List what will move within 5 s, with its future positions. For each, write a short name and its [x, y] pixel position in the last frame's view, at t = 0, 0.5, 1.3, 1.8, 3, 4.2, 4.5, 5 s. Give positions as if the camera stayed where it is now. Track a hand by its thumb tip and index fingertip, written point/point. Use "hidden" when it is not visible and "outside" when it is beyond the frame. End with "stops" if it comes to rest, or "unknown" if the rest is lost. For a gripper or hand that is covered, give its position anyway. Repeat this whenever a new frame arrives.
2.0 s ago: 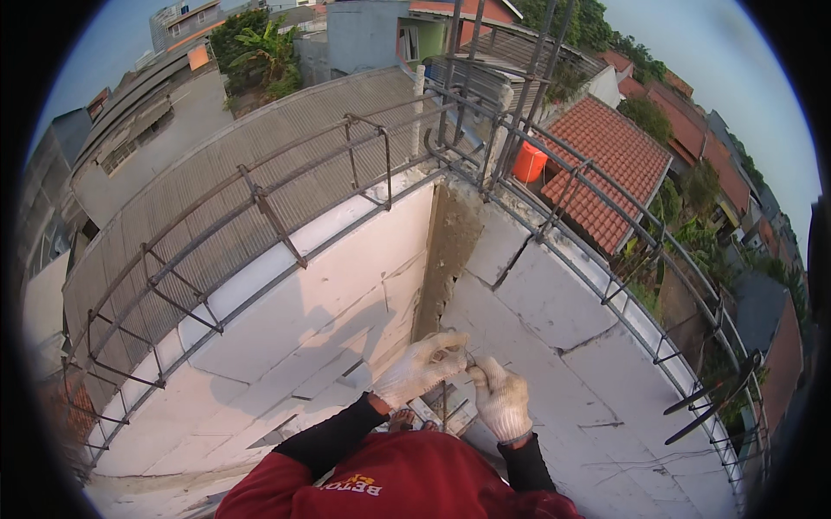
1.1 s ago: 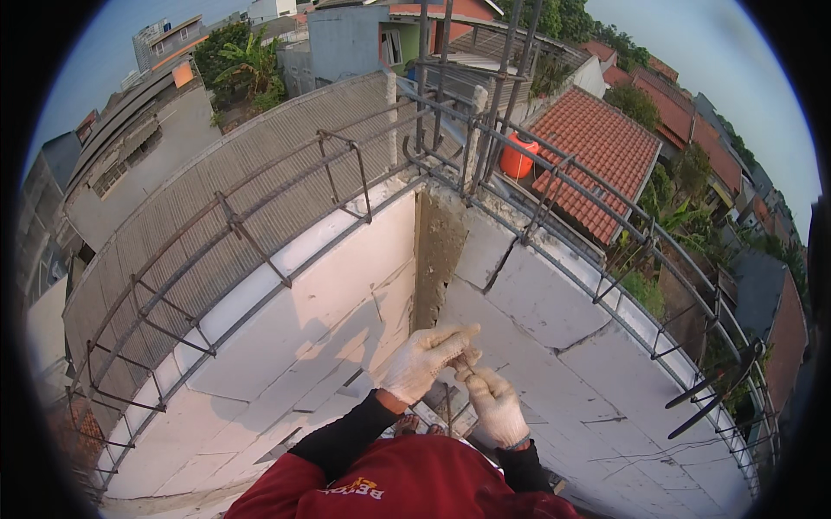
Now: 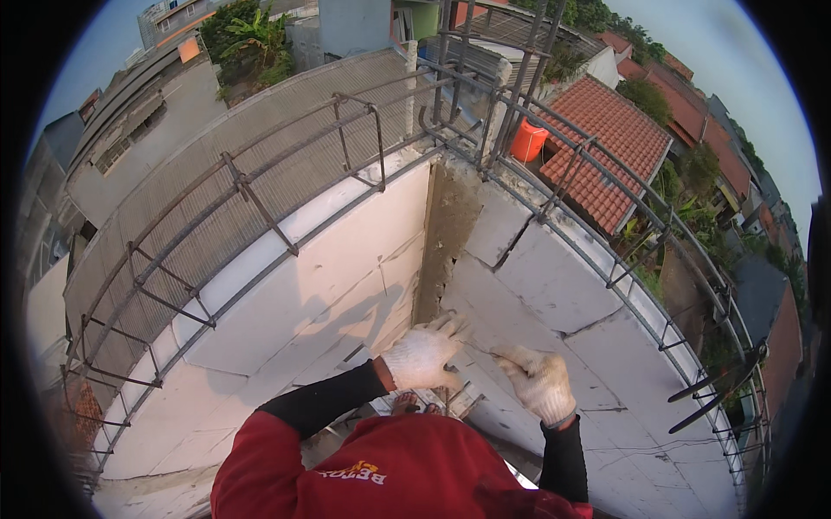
short piece of thin tie wire: [483, 350] [470, 365] [563, 208] [450, 61] [463, 85] [459, 93] [468, 91] [470, 96]
left hand: [453, 370]/[462, 323] [459, 368]/[461, 384] [463, 155]/[450, 128] [454, 92]/[458, 82] [461, 93]/[468, 86] [449, 104]/[466, 90] [450, 97]/[464, 87] [461, 95]/[468, 89]
right hand: [505, 362]/[504, 351] [487, 370]/[483, 360] [580, 226]/[582, 210] [489, 59]/[482, 53] [467, 96]/[471, 83] [460, 100]/[465, 106] [458, 103]/[474, 105] [465, 124]/[476, 108]

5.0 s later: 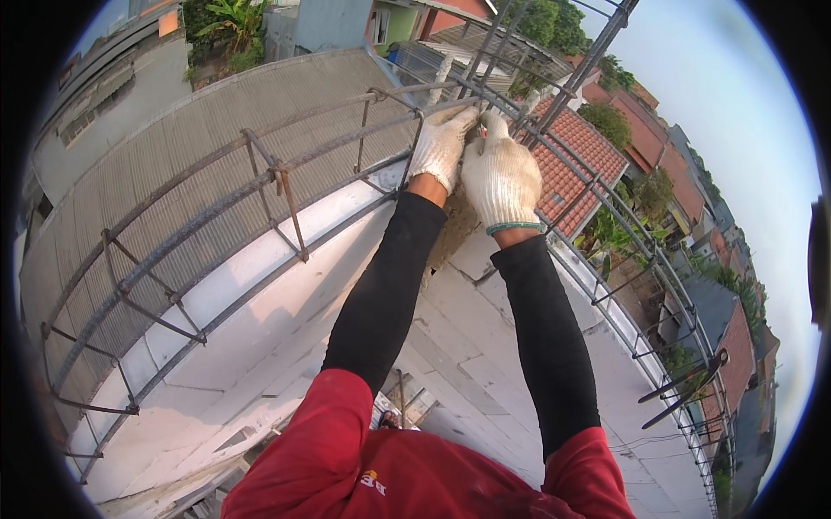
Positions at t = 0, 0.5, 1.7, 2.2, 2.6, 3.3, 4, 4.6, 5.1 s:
metal pincers with dark and orange handles: [692, 383] [692, 383] [692, 383] [692, 383] [692, 383] [692, 383] [692, 383] [750, 352] [513, 269]
short piece of thin tie wire: [482, 114] [476, 107] [477, 105] [476, 112] [470, 108] [453, 107] [449, 118] stops
left hand: [472, 111]/[476, 106] [477, 117]/[478, 107] [466, 105]/[475, 102] [463, 105]/[467, 107] [451, 115]/[461, 112] [455, 125]/[445, 103] [452, 134]/[447, 132] [460, 140]/[451, 141] [455, 140]/[447, 140]
right hand: [476, 141]/[486, 127] [479, 117]/[490, 117] [480, 137]/[480, 117] [468, 160]/[481, 130] [451, 153]/[476, 124] [464, 220]/[486, 193] [692, 381]/[708, 376] [756, 353]/[745, 327] [509, 307]/[461, 289]

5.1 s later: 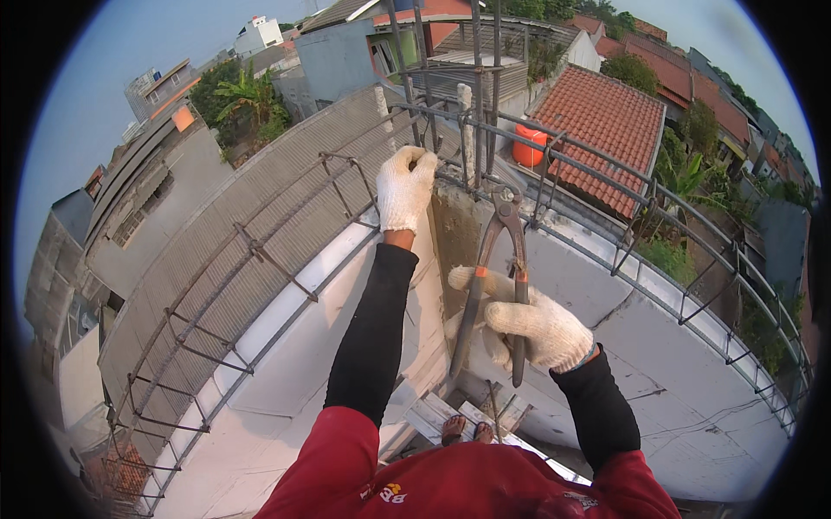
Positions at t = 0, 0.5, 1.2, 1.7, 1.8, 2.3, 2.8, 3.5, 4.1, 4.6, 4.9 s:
metal pincers with dark and orange handles: [499, 266] [439, 203] [421, 174] [424, 170] [429, 170] [429, 169] [423, 169] [413, 181] [424, 177] stops
left hand: [429, 159]/[427, 161] [433, 172]/[420, 178] [414, 195]/[406, 189] [412, 202]/[405, 197] [414, 202]/[410, 194] [418, 200]/[415, 192] [401, 125]/[410, 101] [396, 128]/[409, 102] stops
right hand: [490, 305]/[458, 297] [430, 239]/[436, 210] [413, 207]/[434, 183] [417, 201]/[443, 172] [423, 201]/[448, 171] [427, 196]/[439, 175] [424, 187]/[433, 185] [403, 198]/[402, 194] [424, 219]/[448, 205] [430, 221]/[427, 201] [440, 221]/[427, 191]

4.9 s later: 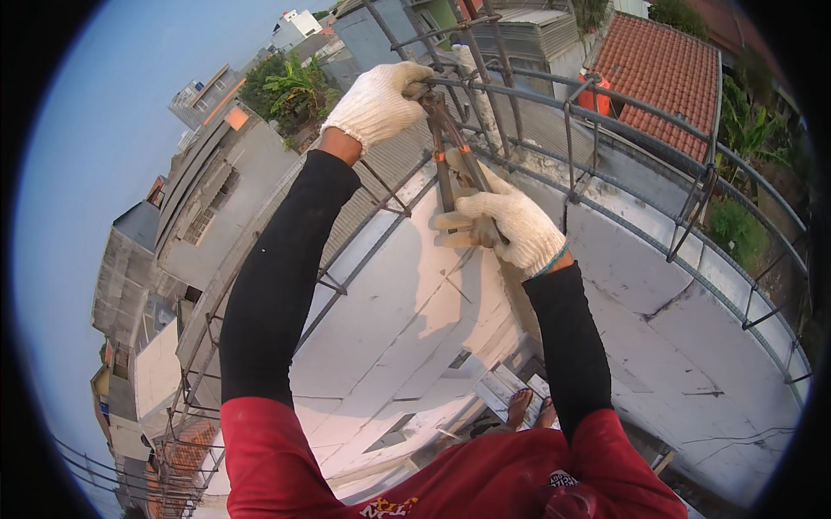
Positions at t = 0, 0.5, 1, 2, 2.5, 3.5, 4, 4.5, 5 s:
metal pincers with dark and orange handles: [452, 149] [460, 147] [456, 149] [455, 151] [459, 149] [468, 151] stops
right hand: [467, 199]/[457, 164] [474, 185]/[477, 152] [465, 180]/[459, 162] [474, 180]/[449, 202] [461, 200]/[452, 203] [454, 211]/[477, 189] [459, 201]/[472, 200] [460, 207]/[454, 197] [455, 189]/[478, 183]

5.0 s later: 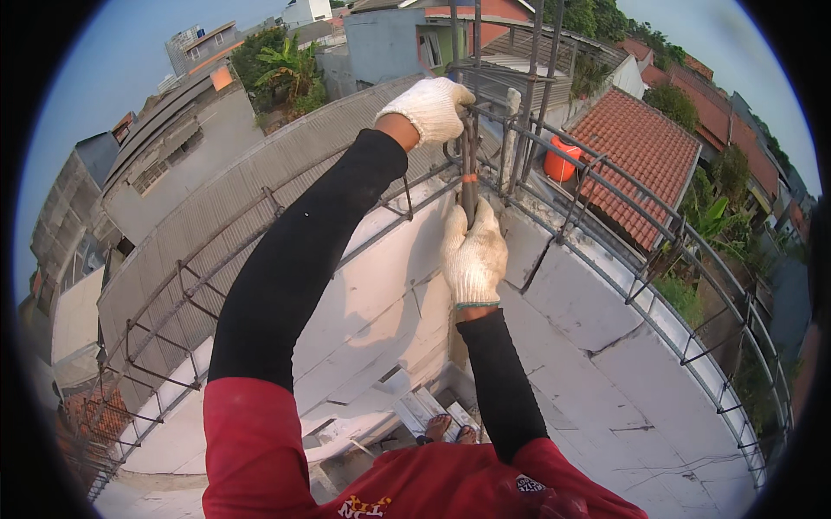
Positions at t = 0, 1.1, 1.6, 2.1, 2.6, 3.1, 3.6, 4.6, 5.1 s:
metal pincers with dark and orange handles: [469, 175] [525, 377] [555, 398] [725, 455] hidden [791, 381] [746, 423] stops
short piece of thin tie wire: hidden [512, 328] [514, 312] [445, 202] [383, 193] [382, 198] [441, 266] [502, 369] [498, 374]
left hand: [455, 123]/[467, 102] [513, 342]/[521, 338] [507, 328]/[510, 315] [440, 221]/[450, 211] [373, 196]/[375, 182] [373, 198]/[378, 184] [453, 281]/[465, 273] [494, 363]/[496, 356] [474, 381]/[476, 374]
right hand: [456, 207]/[473, 208] [536, 409]/[501, 414] [549, 440]/[535, 405] [747, 461]/[751, 433] unknown

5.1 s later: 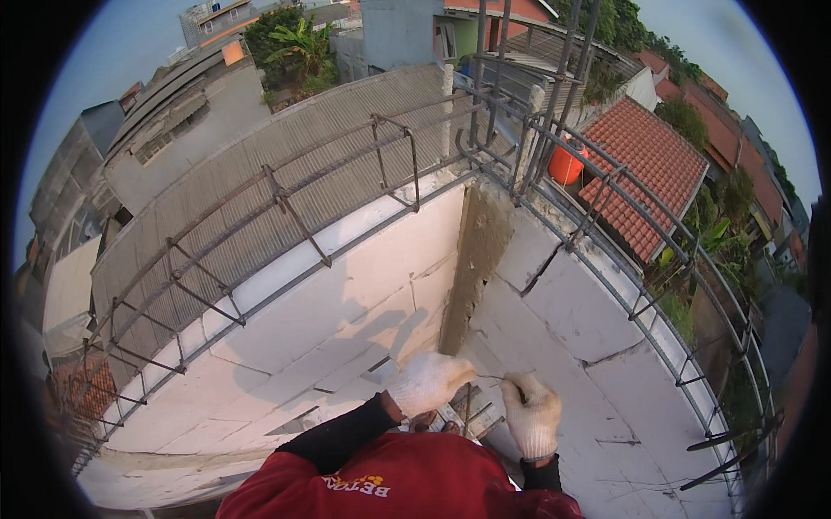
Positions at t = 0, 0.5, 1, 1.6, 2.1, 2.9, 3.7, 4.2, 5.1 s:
short piece of thin tie wire: [490, 376] [489, 351] [574, 242] hidden hidden hidden hidden hidden hidden
left hand: [465, 382]/[468, 374] [470, 361]/[475, 319] [462, 189]/[445, 161] [443, 111]/[440, 97] [449, 113]/[446, 104] [463, 119]/[457, 104] [466, 98]/[461, 92] [469, 100]/[468, 90] [477, 107]/[473, 102]
right hand: [507, 385]/[510, 381] [511, 365]/[512, 360] [585, 265]/[590, 253] [482, 76]/[493, 75] [469, 85]/[478, 84] [476, 81]/[479, 79] [484, 91]/[474, 85] [470, 98]/[474, 87] [466, 75]/[476, 77]

